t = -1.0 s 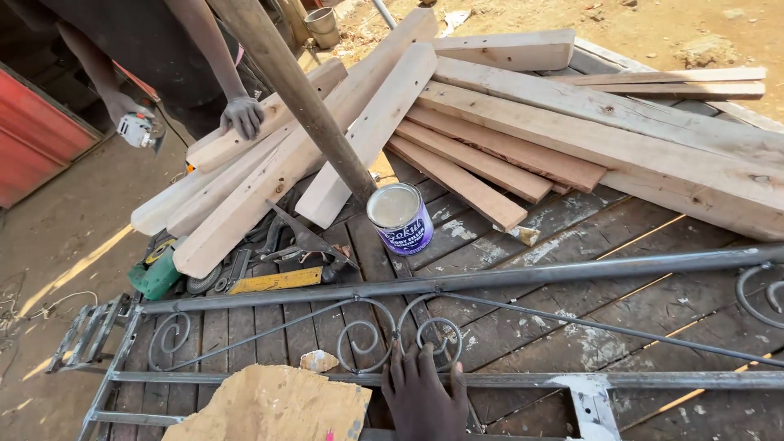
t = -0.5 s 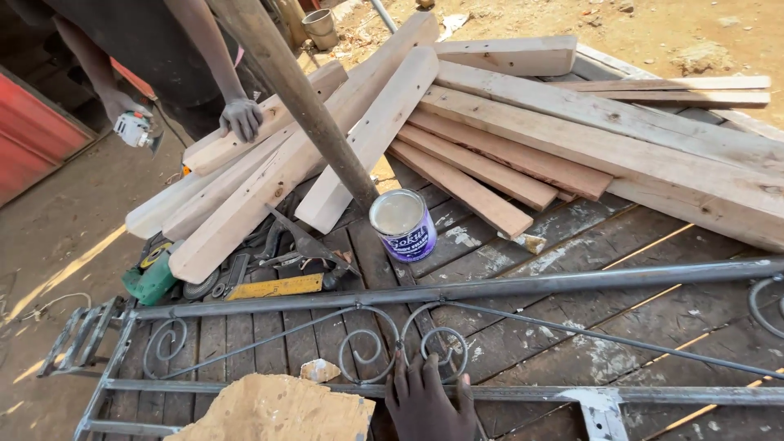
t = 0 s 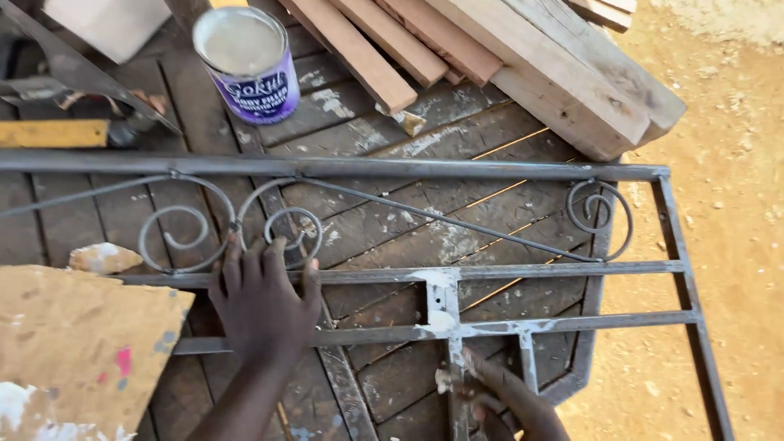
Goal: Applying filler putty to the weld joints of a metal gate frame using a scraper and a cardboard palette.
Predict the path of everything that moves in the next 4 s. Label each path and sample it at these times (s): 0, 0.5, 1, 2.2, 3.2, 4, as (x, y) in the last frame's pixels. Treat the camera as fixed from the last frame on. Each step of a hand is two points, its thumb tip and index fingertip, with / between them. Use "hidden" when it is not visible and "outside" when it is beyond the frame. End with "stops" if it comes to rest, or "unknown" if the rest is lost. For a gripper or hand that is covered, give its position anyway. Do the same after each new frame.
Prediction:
right hand: (487, 392)/(484, 342) (478, 321)/(474, 272) (497, 320)/(489, 273) (494, 360)/(483, 313) outside outside

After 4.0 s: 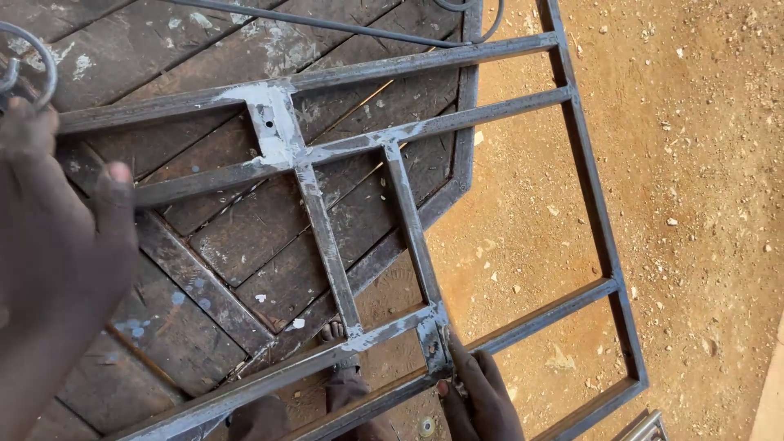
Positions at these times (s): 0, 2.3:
right hand: (441, 383)/(448, 334) (461, 377)/(482, 319)

